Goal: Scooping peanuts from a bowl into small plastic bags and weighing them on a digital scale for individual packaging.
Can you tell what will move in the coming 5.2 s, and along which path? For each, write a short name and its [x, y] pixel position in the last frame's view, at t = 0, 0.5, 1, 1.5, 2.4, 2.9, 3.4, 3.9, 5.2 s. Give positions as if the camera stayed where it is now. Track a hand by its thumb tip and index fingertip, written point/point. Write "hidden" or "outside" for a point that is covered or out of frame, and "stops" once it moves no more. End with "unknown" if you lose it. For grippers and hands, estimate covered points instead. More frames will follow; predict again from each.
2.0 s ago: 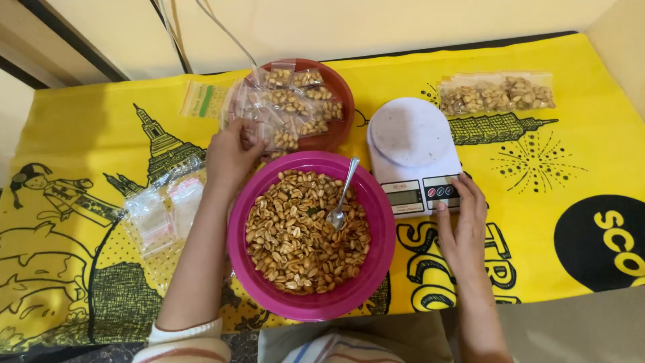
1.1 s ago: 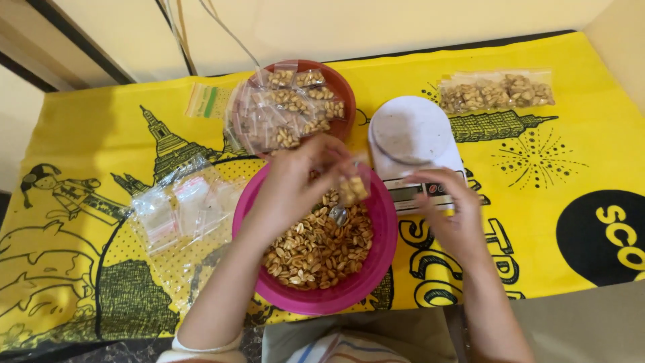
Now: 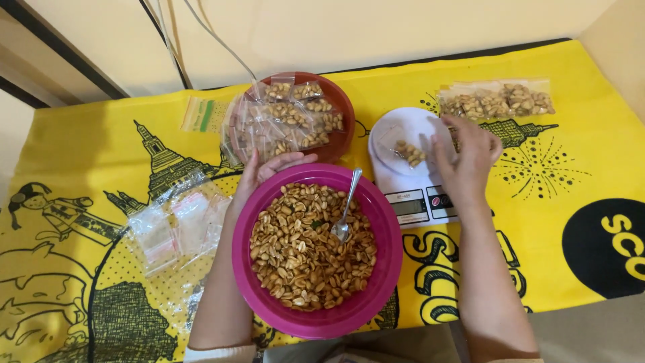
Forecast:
small clear zip bag of peanuts: [405, 150] [405, 150] [405, 150] [404, 148] [407, 148] [405, 140] [360, 167] [354, 173] [320, 179]
pink bowl of peanuts: [317, 250] [317, 250] [317, 250] [317, 250] [317, 250] [320, 249] [338, 261] stops
left hand: [251, 149]/[304, 153] [251, 148]/[306, 151] [256, 148]/[304, 148] [257, 150]/[304, 148] [271, 162]/[307, 151] [283, 176]/[300, 143] [308, 187]/[324, 152] [357, 205]/[349, 158] [334, 191]/[338, 160]
right hand: [434, 136]/[443, 116] [458, 130]/[470, 109] [425, 143]/[441, 118] [407, 157]/[420, 131] [404, 163]/[413, 137] [417, 148]/[416, 133] [376, 179]/[374, 154] [373, 185]/[371, 160] [368, 195]/[360, 172]

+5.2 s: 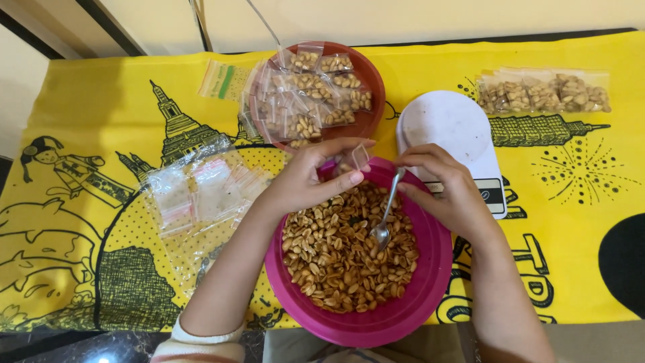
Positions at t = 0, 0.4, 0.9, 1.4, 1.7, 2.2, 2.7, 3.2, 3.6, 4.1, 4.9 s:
small clear zip bag of peanuts: [352, 161] [350, 162] [350, 164] [349, 164] [350, 167] [350, 168] [350, 168] [351, 171] [351, 178] stops
metal spoon: [389, 207] [415, 189] [416, 205] [414, 194] [411, 192] [406, 194] [392, 198] [408, 187] [435, 167] [422, 171] [397, 191]
left hand: [365, 177]/[372, 143] [363, 176]/[370, 144] [366, 177]/[370, 145] [362, 180]/[367, 148] [367, 184]/[370, 149] [365, 185]/[368, 150] [367, 185]/[368, 152] [371, 189]/[371, 158] [368, 197]/[376, 163] [369, 197]/[377, 162] [369, 200]/[367, 165]
right hand: [398, 184]/[392, 158] [439, 170]/[445, 162] [426, 173]/[429, 167] [433, 163]/[433, 156] [439, 153]/[435, 149] [428, 166]/[428, 156] [404, 176]/[402, 169] [450, 150]/[446, 145] [506, 147]/[506, 148] [475, 177]/[489, 174] [419, 161]/[425, 148]

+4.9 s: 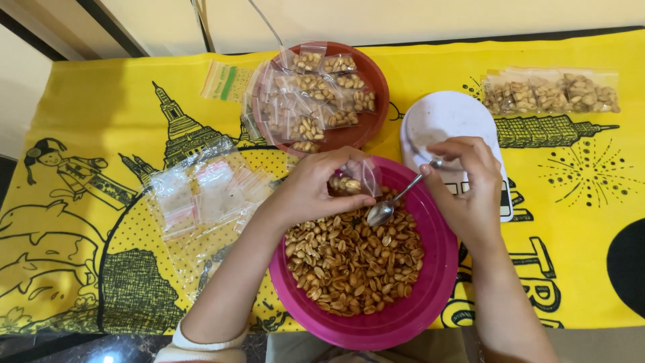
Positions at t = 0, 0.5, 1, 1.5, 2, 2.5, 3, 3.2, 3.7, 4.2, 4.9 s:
small clear zip bag of peanuts: [356, 183] [363, 194] [424, 160] [454, 137] [452, 136] [452, 136] [452, 136] [452, 136] [452, 136] [467, 135] [379, 190]
left hand: [373, 203]/[370, 167] [376, 219]/[379, 180] [369, 176]/[371, 153] [352, 176]/[369, 156] [351, 175]/[369, 154] [351, 175]/[368, 155] [352, 174]/[369, 154] [352, 174]/[369, 154] [352, 175]/[369, 155] [355, 175]/[369, 157] [381, 215]/[387, 163]
right hand: [424, 163]/[430, 149] [380, 209]/[390, 203] [464, 163]/[464, 169] [481, 139]/[478, 145] [513, 133]/[509, 128] [508, 134]/[504, 129] [496, 139]/[495, 133] [487, 145]/[494, 137] [475, 147]/[483, 140] [493, 134]/[497, 136] [398, 207]/[403, 202]

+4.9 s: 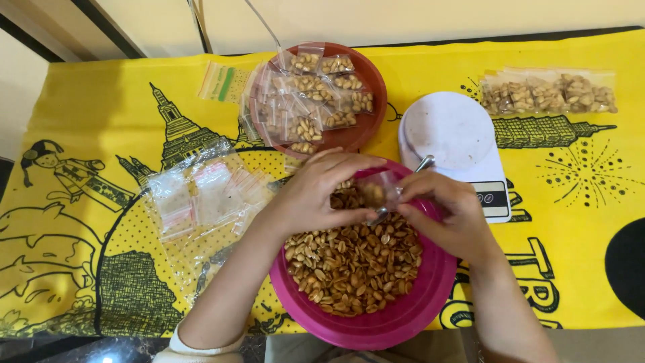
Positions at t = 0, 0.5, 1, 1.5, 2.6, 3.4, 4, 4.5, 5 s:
small clear zip bag of peanuts: [376, 192] [374, 202] [372, 207] [367, 209] [376, 204] [376, 209] stops
left hand: [379, 216]/[385, 164] [374, 206]/[377, 195] [378, 214]/[380, 206] [377, 215]/[378, 209] [379, 221]/[380, 216] stops
right hand: [395, 208]/[400, 203] [394, 201]/[390, 188] [389, 209]/[382, 208] [387, 214]/[381, 213] [388, 213]/[382, 194] [388, 209]/[382, 207] [393, 203]/[391, 209] stops

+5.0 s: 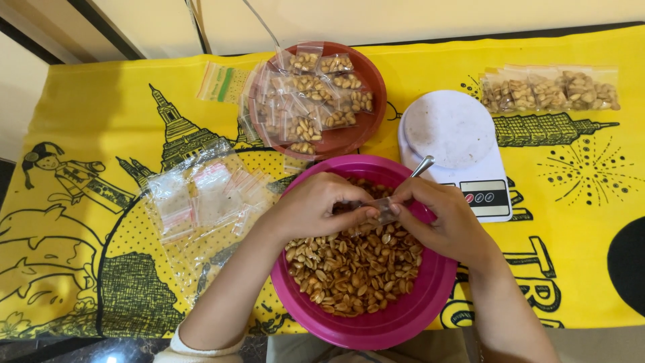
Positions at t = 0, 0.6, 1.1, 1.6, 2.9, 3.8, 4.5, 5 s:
small clear zip bag of peanuts: [379, 211] [378, 211] [379, 211] [378, 206] [377, 204] [375, 197] [376, 211] [377, 212]
left hand: [379, 213]/[381, 217] [380, 219]/[383, 219] [380, 217]/[382, 219] [379, 210]/[382, 213] [374, 202]/[378, 209] [374, 206]/[377, 204] [379, 225]/[376, 222] [379, 225]/[377, 222]

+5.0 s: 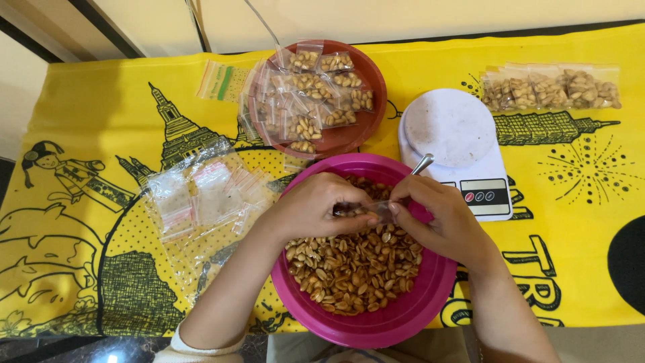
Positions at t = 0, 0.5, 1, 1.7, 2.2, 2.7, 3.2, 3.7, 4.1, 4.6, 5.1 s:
small clear zip bag of peanuts: [377, 211] [380, 196] [375, 195] [373, 198] [372, 199] [484, 151] [626, 81] [612, 85] [615, 85] [605, 82] [605, 82]
left hand: [379, 224]/[377, 221] [377, 210]/[386, 194] [375, 222]/[384, 186] [372, 207]/[381, 197] [373, 203]/[384, 190] [363, 179]/[374, 163] [363, 181]/[377, 172] stops
right hand: [393, 204]/[386, 206] [395, 198]/[392, 178] [384, 211]/[389, 207] [381, 214]/[383, 203] [385, 208]/[385, 205] [491, 156]/[485, 160] [639, 80]/[638, 91] [633, 80]/[638, 80] [635, 85]/[639, 80] [635, 86]/[635, 80] [588, 87]/[598, 74]

